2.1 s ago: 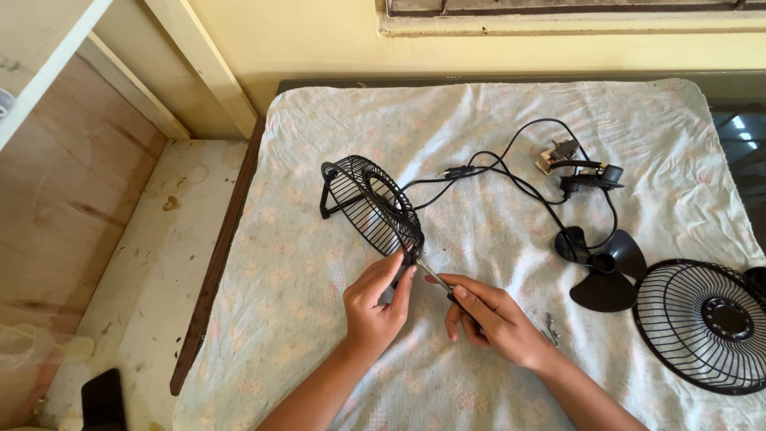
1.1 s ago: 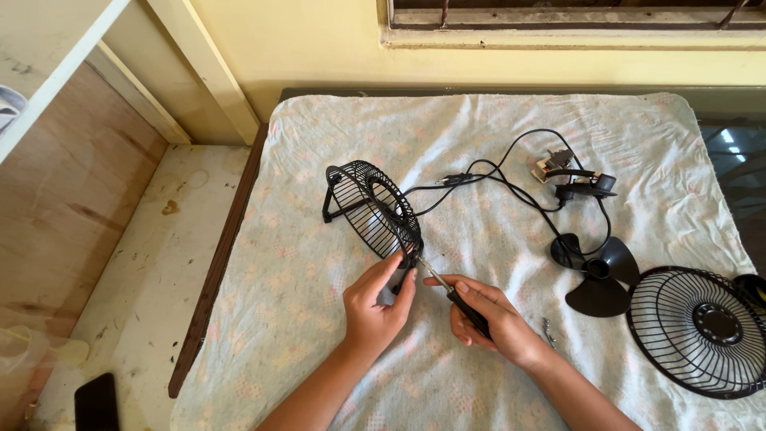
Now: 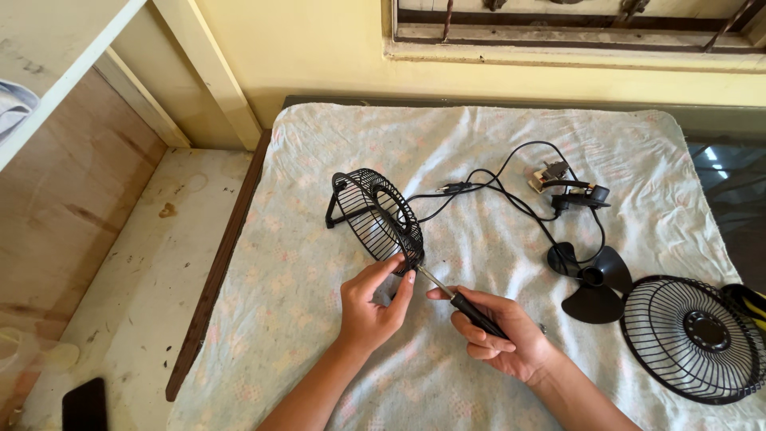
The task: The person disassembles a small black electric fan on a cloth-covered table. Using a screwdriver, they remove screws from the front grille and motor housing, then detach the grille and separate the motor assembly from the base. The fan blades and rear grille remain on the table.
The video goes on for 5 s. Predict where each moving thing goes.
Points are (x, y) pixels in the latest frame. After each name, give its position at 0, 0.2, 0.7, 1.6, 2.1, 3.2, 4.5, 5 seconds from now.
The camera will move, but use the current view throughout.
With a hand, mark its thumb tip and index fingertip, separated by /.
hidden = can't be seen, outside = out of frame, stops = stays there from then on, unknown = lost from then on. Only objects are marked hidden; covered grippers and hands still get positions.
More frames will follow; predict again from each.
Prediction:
left hand: (410, 273)/(404, 257) (408, 275)/(403, 259) (405, 276)/(404, 266) (410, 274)/(409, 266) (411, 273)/(410, 262) (415, 276)/(414, 271) (412, 275)/(411, 262) (414, 274)/(411, 263)
right hand: (466, 290)/(431, 297) (465, 296)/(430, 303) (460, 299)/(426, 296) (450, 312)/(443, 288) (461, 293)/(440, 309) (447, 300)/(479, 318) (462, 305)/(436, 291) (454, 317)/(447, 284)

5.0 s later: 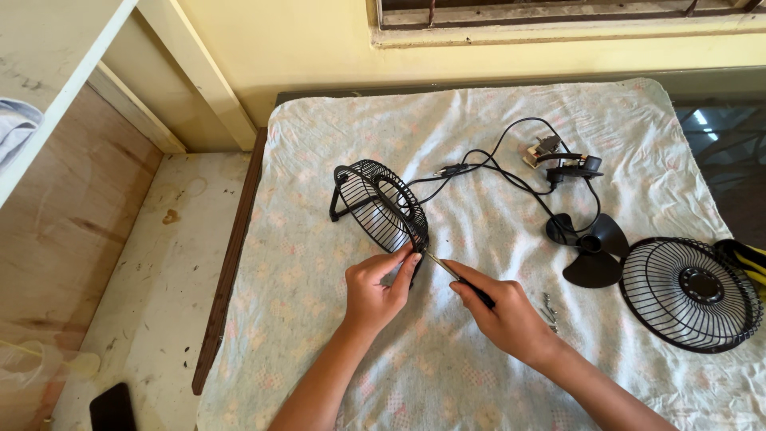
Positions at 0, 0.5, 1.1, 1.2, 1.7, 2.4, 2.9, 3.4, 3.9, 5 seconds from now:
right hand: (457, 292)/(448, 262) (460, 291)/(444, 253) (483, 273)/(443, 264) (480, 269)/(443, 265) (465, 278)/(436, 268) (453, 291)/(445, 253) (453, 290)/(445, 251) (483, 267)/(444, 266) (467, 274)/(437, 281) (481, 273)/(457, 266)

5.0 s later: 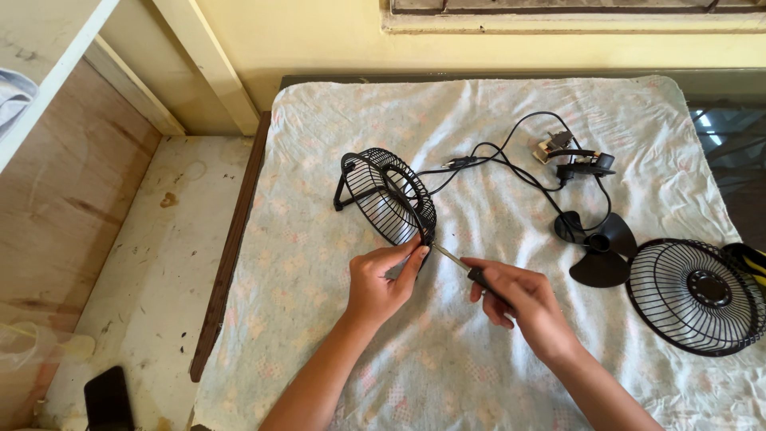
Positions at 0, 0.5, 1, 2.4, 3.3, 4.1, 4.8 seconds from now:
right hand: (490, 270)/(464, 262) (484, 276)/(445, 273) (469, 290)/(465, 266) (481, 276)/(453, 278) (494, 270)/(460, 263) (476, 276)/(447, 276) (464, 288)/(462, 262)

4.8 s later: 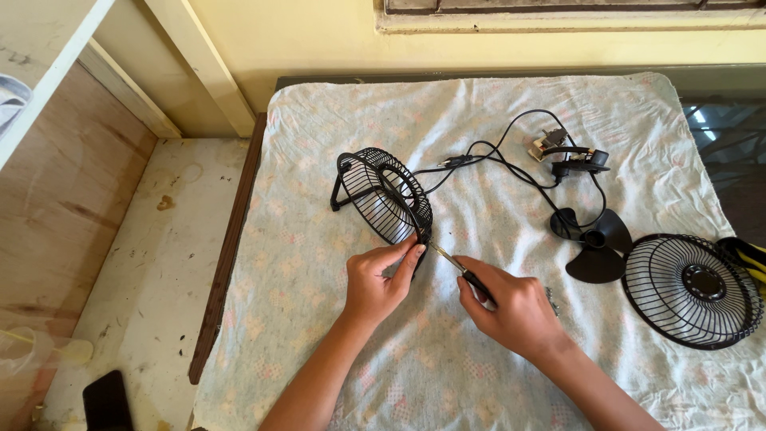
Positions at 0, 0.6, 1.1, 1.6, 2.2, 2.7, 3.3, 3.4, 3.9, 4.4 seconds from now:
right hand: (462, 284)/(460, 259) (490, 270)/(453, 268) (480, 271)/(452, 270) (465, 288)/(455, 257) (472, 279)/(457, 260) (478, 264)/(441, 273) (465, 275)/(454, 262) (464, 282)/(460, 261) (461, 285)/(458, 259) (492, 253)/(453, 256)

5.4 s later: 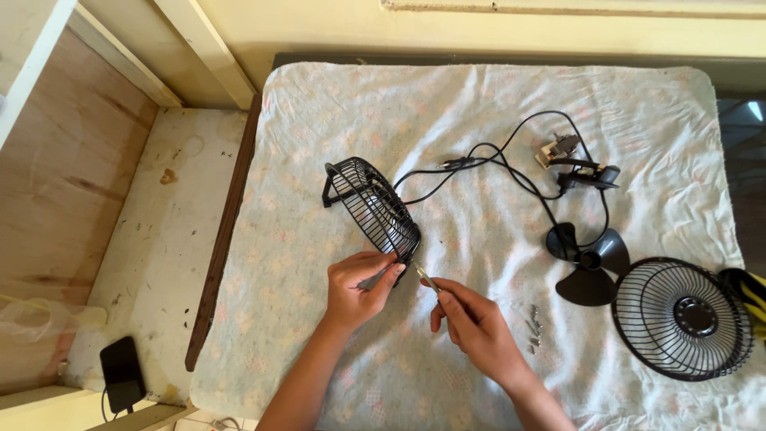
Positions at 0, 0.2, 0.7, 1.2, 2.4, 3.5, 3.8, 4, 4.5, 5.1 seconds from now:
right hand: (444, 298)/(425, 281) (437, 303)/(435, 274) (430, 309)/(431, 277) (473, 287)/(438, 282) (434, 306)/(432, 274) (457, 295)/(432, 294) (442, 308)/(442, 285) (439, 310)/(441, 285) (469, 306)/(443, 284) (456, 303)/(429, 301)

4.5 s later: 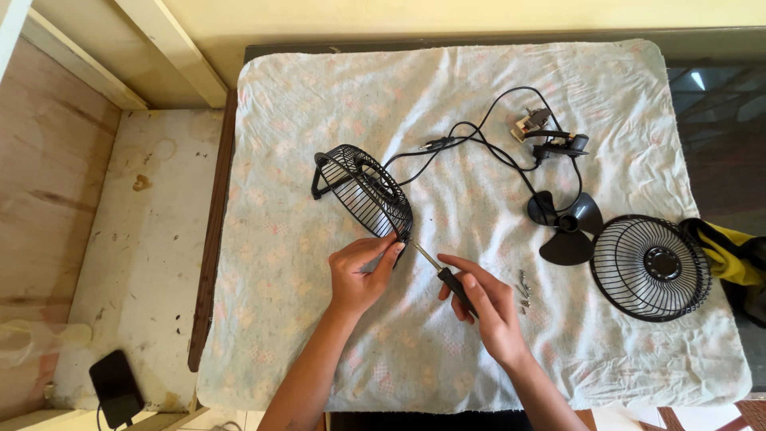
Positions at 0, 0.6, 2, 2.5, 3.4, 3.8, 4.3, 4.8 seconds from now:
right hand: (468, 275)/(441, 257) (454, 274)/(428, 276) (457, 269)/(420, 276) (445, 283)/(439, 261) (454, 288)/(442, 261) (467, 265)/(426, 273) (444, 279)/(437, 266) (439, 284)/(442, 258)

